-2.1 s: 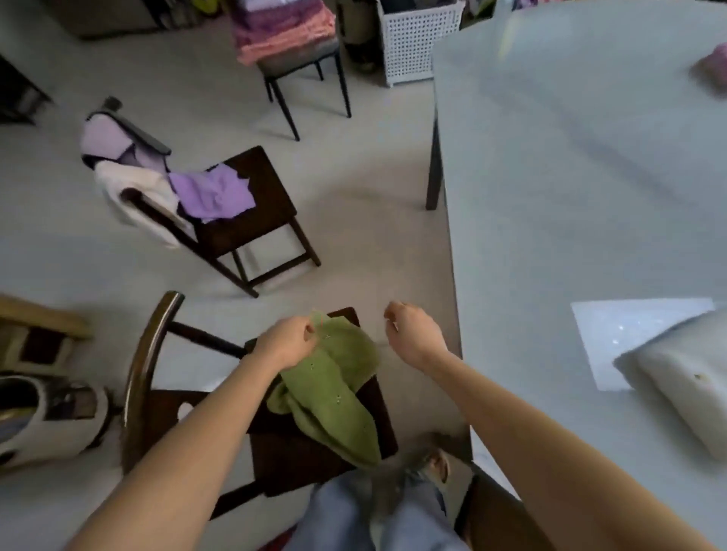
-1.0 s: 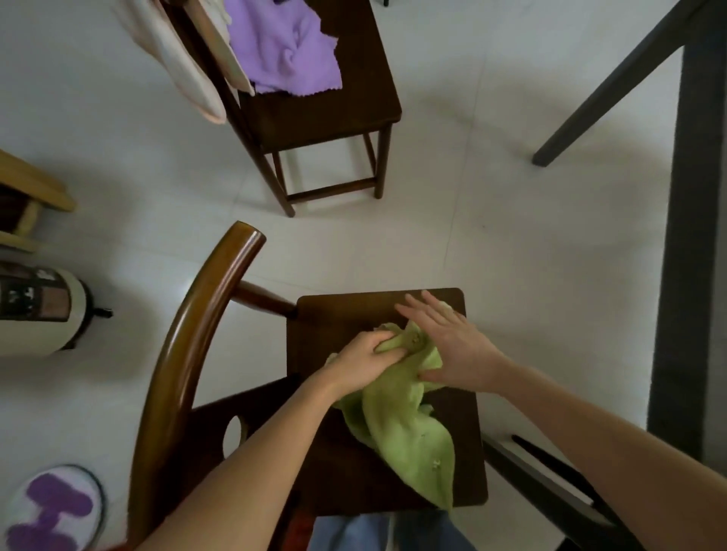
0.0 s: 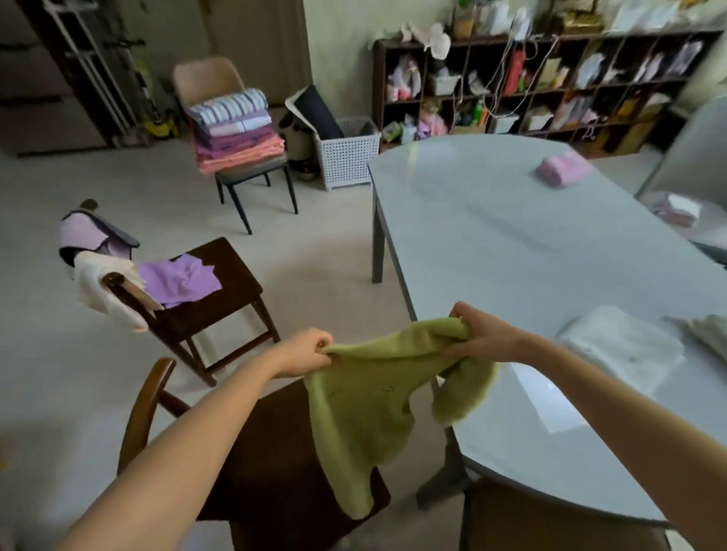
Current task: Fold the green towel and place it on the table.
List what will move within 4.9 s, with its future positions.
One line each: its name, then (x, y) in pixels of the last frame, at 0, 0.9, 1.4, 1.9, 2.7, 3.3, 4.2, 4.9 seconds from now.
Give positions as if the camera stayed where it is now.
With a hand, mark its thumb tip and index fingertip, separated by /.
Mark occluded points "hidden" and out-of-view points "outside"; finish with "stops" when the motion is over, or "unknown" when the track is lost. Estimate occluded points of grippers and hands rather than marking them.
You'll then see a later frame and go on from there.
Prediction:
green patterned towel: (375, 392) (64, 374) outside outside (155, 209) (212, 188) (388, 172) (541, 119)
left hand: (335, 359)/(329, 364) outside outside outside (151, 175)/(158, 179) (217, 159)/(222, 165) (413, 145)/(409, 151) (503, 109)/(515, 101)
right hand: (445, 351)/(447, 331) (124, 319)/(134, 307) outside (19, 337)/(11, 338) (202, 200)/(207, 205) (253, 181)/(255, 185) (408, 167)/(414, 172) (547, 160)/(552, 148)

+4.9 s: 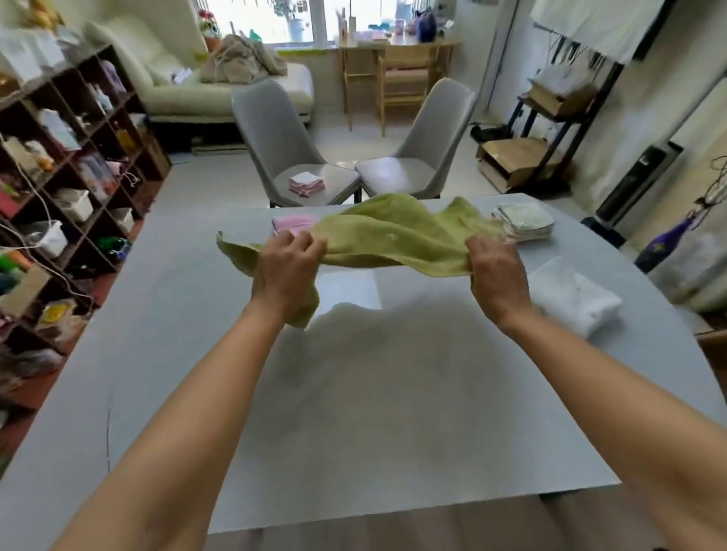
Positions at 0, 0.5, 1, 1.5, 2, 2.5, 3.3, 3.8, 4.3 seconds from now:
green patterned towel: (381, 236) (389, 358) (390, 367) (395, 371) (396, 367) (368, 365) (366, 368) (357, 362) (401, 373)
left hand: (307, 264)/(315, 246) (327, 424)/(326, 426) (450, 393)/(453, 375) (487, 436)/(494, 384) (293, 334)/(294, 325) (231, 358)/(250, 332) (257, 381)/(252, 370) (246, 289)/(254, 292) (395, 288)/(399, 292)
right hand: (493, 266)/(475, 253) (495, 413)/(487, 415) (548, 408)/(552, 398) (531, 439)/(539, 403) (333, 399)/(337, 393) (252, 415)/(245, 412) (326, 370)/(331, 378) (353, 359)/(350, 372) (501, 395)/(499, 398)

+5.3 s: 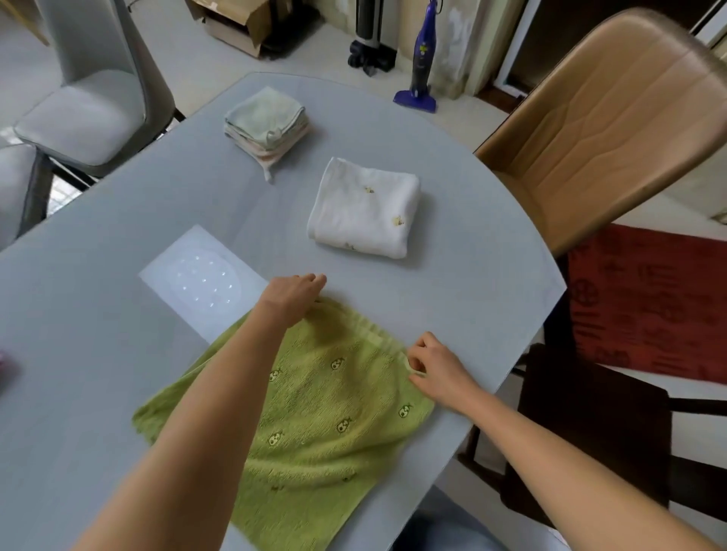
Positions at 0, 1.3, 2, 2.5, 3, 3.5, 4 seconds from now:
green patterned towel: (304, 415) (77, 490) (82, 514) outside outside outside outside
left hand: (299, 296)/(313, 285) outside outside outside outside outside (26, 506)/(44, 508)
right hand: (414, 374)/(417, 372) (214, 356)/(228, 328) (229, 326)/(233, 319) (201, 370)/(182, 378) (167, 351)/(145, 341) (147, 431)/(132, 509) (265, 371)/(260, 392)

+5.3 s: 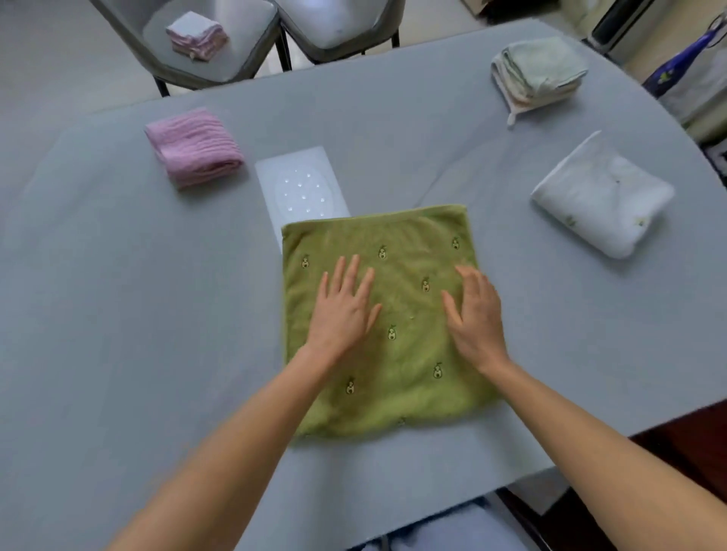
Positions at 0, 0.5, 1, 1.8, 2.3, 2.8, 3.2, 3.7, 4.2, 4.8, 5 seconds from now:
green patterned towel: (389, 320) (374, 326) (381, 327) (396, 331) (386, 336) (390, 335) (388, 339) (401, 414) (401, 364) (397, 353) (399, 354)
left hand: (381, 300)/(370, 263) (450, 385)/(450, 338) (463, 406)/(449, 340) (296, 410)/(274, 392) (346, 448)/(349, 396) (352, 442)/(379, 402) (333, 432)/(369, 388) (347, 430)/(330, 424) (331, 304)/(324, 309) (403, 293)/(392, 295) (398, 304)/(402, 289)
right hand: (444, 291)/(456, 271) (482, 383)/(485, 387) (484, 384)/(494, 351) (364, 426)/(369, 380) (370, 443)/(375, 388) (448, 412)/(428, 379) (474, 416)/(439, 373) (493, 439)/(483, 440) (476, 302)/(477, 306) (477, 301)/(478, 298) (481, 301)/(481, 282)

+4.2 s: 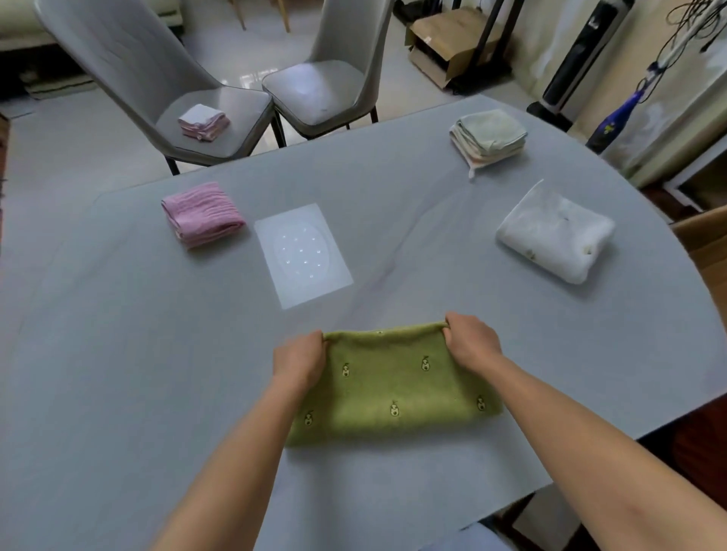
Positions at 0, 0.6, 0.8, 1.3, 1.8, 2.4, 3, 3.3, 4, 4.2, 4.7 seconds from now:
green patterned towel: (389, 384) (385, 376) (386, 376) (382, 372) (383, 374) (399, 368) (414, 364) (388, 385) (356, 375) (355, 374) (351, 367)
left hand: (322, 335)/(317, 341) (385, 321)/(376, 324) (382, 331)/(384, 318) (420, 381)/(390, 326) (397, 425)/(386, 329) (415, 415)/(392, 321) (423, 412)/(405, 320) (348, 314)/(366, 332) (313, 356)/(312, 359) (310, 360)/(302, 360) (323, 353)/(323, 368)
right hand: (448, 322)/(450, 327) (450, 323)/(451, 320) (454, 322)/(452, 306) (422, 348)/(431, 317) (450, 367)/(479, 364) (474, 349)/(492, 345) (471, 322)/(471, 320) (414, 339)/(413, 326) (385, 428)/(374, 380) (388, 423)/(370, 380) (388, 381)/(385, 334)

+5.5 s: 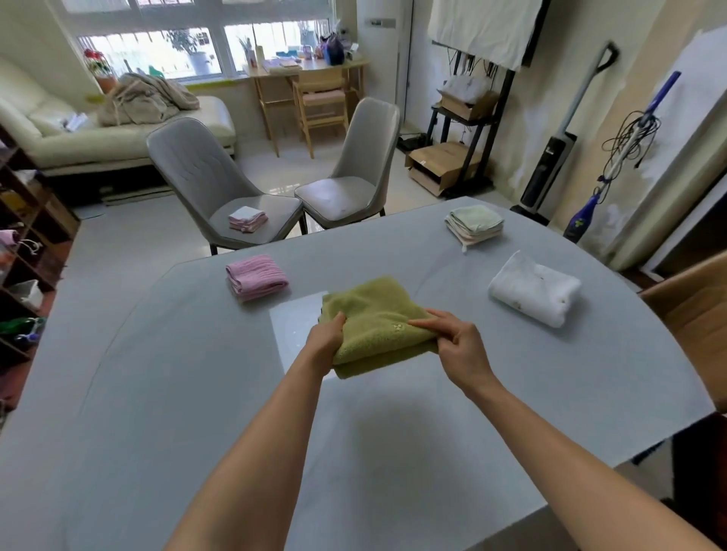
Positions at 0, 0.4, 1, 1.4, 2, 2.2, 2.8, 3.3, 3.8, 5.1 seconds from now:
green patterned towel: (377, 326) (413, 319) (388, 342) (390, 349) (456, 342) (506, 319) (542, 274) (539, 277) (549, 268) (559, 269)
left hand: (343, 312)/(339, 327) (402, 297)/(400, 281) (373, 315)/(368, 302) (370, 302)/(375, 301) (424, 281)/(429, 291) (476, 275)/(478, 284) (526, 260)/(505, 275) (525, 269)/(509, 287) (526, 263)/(505, 274) (475, 300)/(462, 297)
right hand: (443, 347)/(408, 323) (451, 312)/(450, 300) (418, 331)/(425, 291) (430, 338)/(437, 335) (475, 332)/(463, 338) (525, 317)/(518, 319) (560, 269)/(556, 265) (558, 268)/(554, 268) (557, 307)/(543, 282) (517, 294)/(514, 285)

